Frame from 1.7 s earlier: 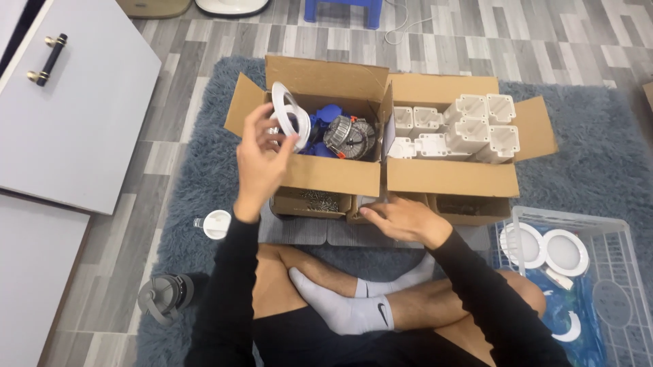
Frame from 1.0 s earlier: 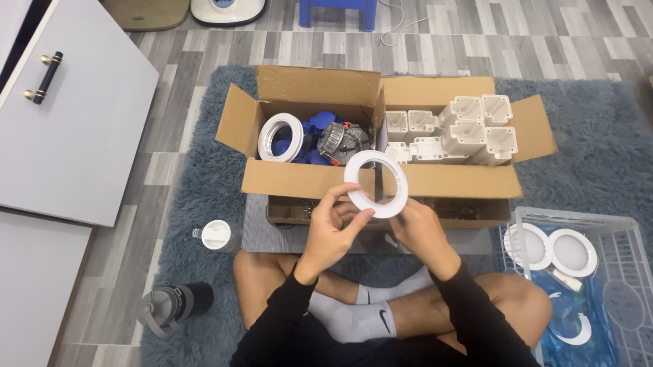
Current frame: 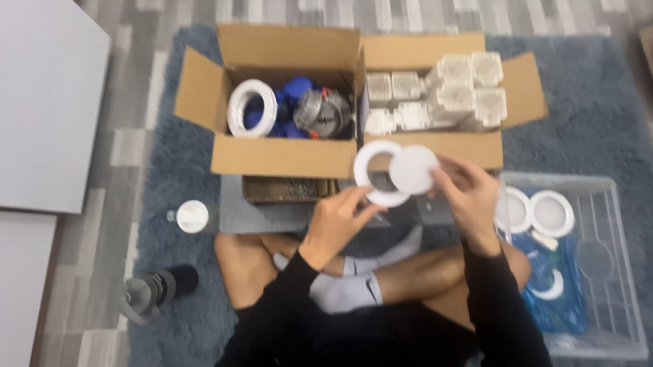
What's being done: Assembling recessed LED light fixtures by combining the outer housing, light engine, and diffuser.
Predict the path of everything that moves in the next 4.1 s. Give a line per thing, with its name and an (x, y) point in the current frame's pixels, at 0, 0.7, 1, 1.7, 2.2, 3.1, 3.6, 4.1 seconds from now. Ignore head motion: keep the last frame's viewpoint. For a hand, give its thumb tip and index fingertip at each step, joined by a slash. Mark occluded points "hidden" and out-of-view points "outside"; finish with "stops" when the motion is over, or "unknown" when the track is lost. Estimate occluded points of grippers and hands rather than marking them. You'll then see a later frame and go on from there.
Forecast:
frosted white diffuser disc: (413, 169) (390, 162) (390, 165) (391, 171) (394, 171) (395, 173) (394, 173) (400, 167)
gray finned light engine with orange clips: (311, 110) (311, 110) (311, 110) (311, 110) (311, 110) (316, 105) (304, 99) (329, 163)
left hand: (381, 208)/(372, 192) (388, 199)/(370, 184) (388, 200)/(372, 175) (389, 203)/(375, 177) (388, 203)/(376, 177) (332, 128)/(319, 77) (319, 125)/(316, 78) (356, 184)/(331, 139)
right hand: (431, 173)/(439, 157) (410, 162)/(411, 148) (409, 165)/(410, 150) (396, 172)/(397, 160) (393, 181)/(395, 164) (394, 190)/(400, 163) (398, 195)/(407, 168) (385, 214)/(394, 183)

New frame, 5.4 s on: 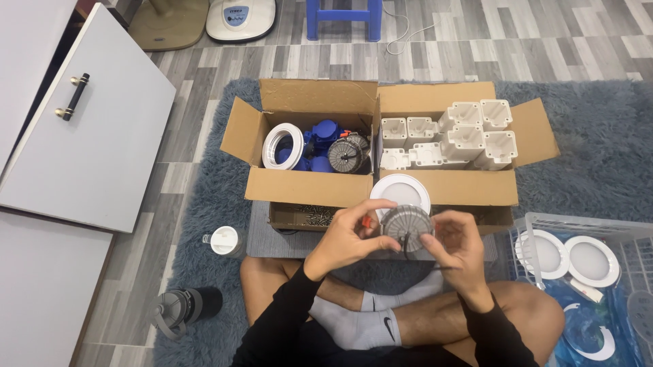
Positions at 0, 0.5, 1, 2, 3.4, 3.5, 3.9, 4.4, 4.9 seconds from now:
white plastic trim ring: (400, 201) (400, 201) (400, 201) (400, 201) (400, 201) (400, 201) (403, 208) (410, 221) (402, 264)
gray finned light engine with orange clips: (406, 227) (408, 228) (410, 216) (404, 206) (405, 205) (405, 205) (406, 206) (405, 223) (394, 267)
left hand: (399, 251)/(396, 206) (397, 237)/(398, 209) (400, 222)/(402, 194) (395, 208)/(397, 185) (396, 208)/(396, 188) (397, 212)/(403, 190) (402, 233)/(414, 199) (405, 252)/(413, 213) (395, 297)/(398, 243)
right hand: (422, 236)/(434, 217) (423, 229)/(423, 209) (420, 220)/(423, 197) (412, 210)/(418, 191) (412, 212)/(417, 195) (411, 212)/(416, 195) (411, 213)/(416, 196) (418, 243)/(432, 203) (399, 311)/(411, 237)

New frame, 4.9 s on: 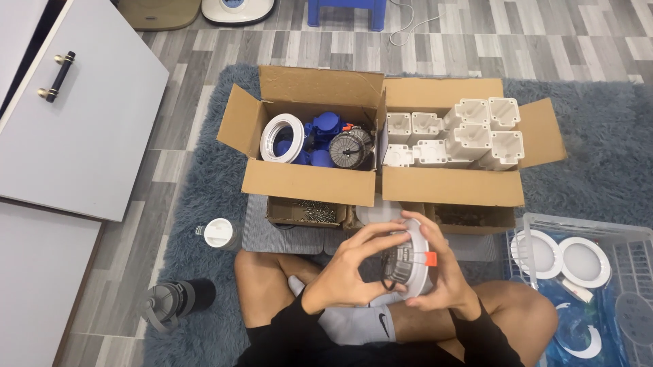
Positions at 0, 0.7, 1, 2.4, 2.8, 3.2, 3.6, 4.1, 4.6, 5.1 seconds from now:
white plastic trim ring: (416, 259) (407, 280) (408, 285) (386, 276) (381, 270) (384, 271) (426, 288) (647, 276) (592, 264) (589, 265)
frosted white diffuser disc: hidden hidden hidden (387, 277) (381, 271) (383, 274) (427, 289) (647, 276) (592, 264) (589, 265)
gray finned light engine with orange clips: (401, 260) (393, 280) (395, 284) (362, 274) (373, 252) (381, 259) (415, 279) (635, 255) (594, 259) (568, 262)
left hand: (400, 290)/(406, 236) (407, 314)/(403, 256) (403, 314)/(402, 260) (369, 304)/(374, 256) (353, 279)/(362, 251) (356, 281)/(364, 257) (391, 309)/(398, 267) (400, 313)/(408, 295) (387, 322)/(392, 304) (379, 315)/(384, 298)
right hand: (402, 304)/(418, 230) (403, 318)/(402, 243) (406, 323)/(404, 248) (408, 262)/(397, 240) (405, 267)/(395, 245) (405, 275)/(390, 251) (447, 281)/(435, 267) outside/(651, 278) (611, 275)/(606, 277) (599, 278)/(598, 279)

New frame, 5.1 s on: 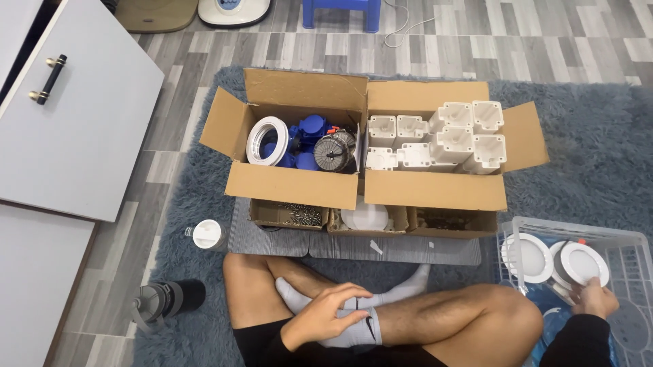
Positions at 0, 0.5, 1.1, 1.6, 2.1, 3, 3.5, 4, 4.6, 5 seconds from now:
white plastic trim ring: (267, 142) (267, 142) (275, 131) (271, 126) (277, 135) (326, 181) (332, 189) (331, 193) (337, 195) (338, 195)
frosted white diffuser disc: (365, 216) (365, 216) (365, 216) (365, 216) (365, 216) (370, 213) (372, 211) (362, 193) (339, 195) (340, 195)
left hand: (363, 312)/(369, 295) (304, 179)/(301, 160) (293, 146)/(285, 123) (290, 142)/(272, 115) (275, 148)/(263, 125) (320, 212)/(314, 186) (327, 218)/(327, 205) (341, 224)/(317, 185) (345, 226)/(322, 188) (345, 226)/(322, 189)
right hand: (596, 279)/(596, 280) (557, 254)/(582, 250) (508, 255)/(517, 249) (514, 252)/(520, 248) (478, 233)/(478, 217) (353, 218)/(369, 220) (396, 214)/(381, 208) (378, 189)/(378, 169) (349, 189)/(352, 177) (350, 187)/(352, 177)

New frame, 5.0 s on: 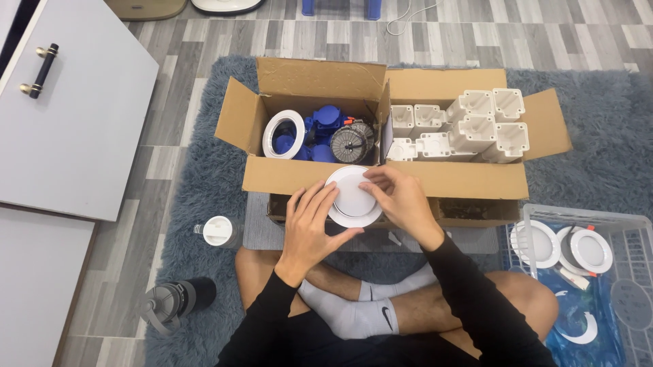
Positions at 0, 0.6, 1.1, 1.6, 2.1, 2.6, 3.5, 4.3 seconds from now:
white plastic trim ring: (354, 196) (354, 197) (359, 199) (367, 203) (376, 210) (401, 202) (404, 197) (404, 196)
frosted white diffuser disc: (355, 195) (354, 197) (359, 199) (368, 204) (377, 210) (402, 202) (406, 197) (406, 197)
left hand: (361, 227)/(338, 189) (361, 228)/(338, 190) (364, 229)/(343, 198) (371, 236)/(352, 214) (380, 241)/(369, 209) (401, 237)/(394, 196) (402, 232)/(394, 190) (352, 155)/(343, 117)
right hand: (365, 187)/(366, 176) (364, 191)/(365, 182) (365, 195)/(372, 181) (375, 203)/(384, 168) (383, 210)/(387, 175) (412, 197)/(415, 172) (446, 281)/(448, 244) outside

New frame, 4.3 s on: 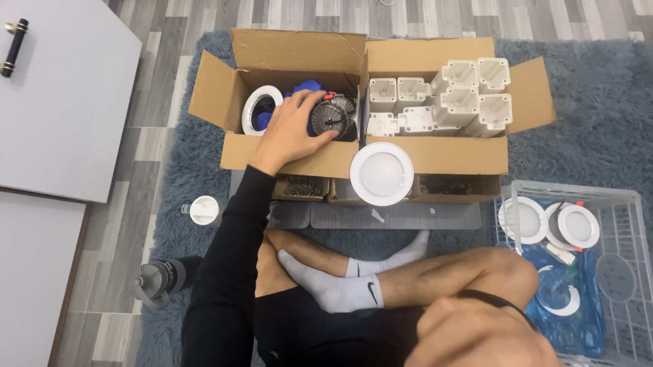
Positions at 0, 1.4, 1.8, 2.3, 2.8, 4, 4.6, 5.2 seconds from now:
gray finned light engine with orange clips: (329, 119) (337, 178) (370, 213) (373, 217) (384, 175) stops
left hand: (332, 135)/(322, 95) (336, 193)/(331, 138) (368, 231)/(363, 185) (363, 232)/(356, 194) (375, 179)/(371, 159) (369, 172)/(367, 156) (372, 179)/(369, 158) (384, 201)/(389, 162)
right hand: (467, 364)/outside (391, 224)/(395, 184) (372, 232)/(380, 201) (382, 221)/(389, 195) (396, 173)/(404, 163) (389, 172)/(397, 163) (390, 174)/(399, 163) (387, 176)/(395, 167)

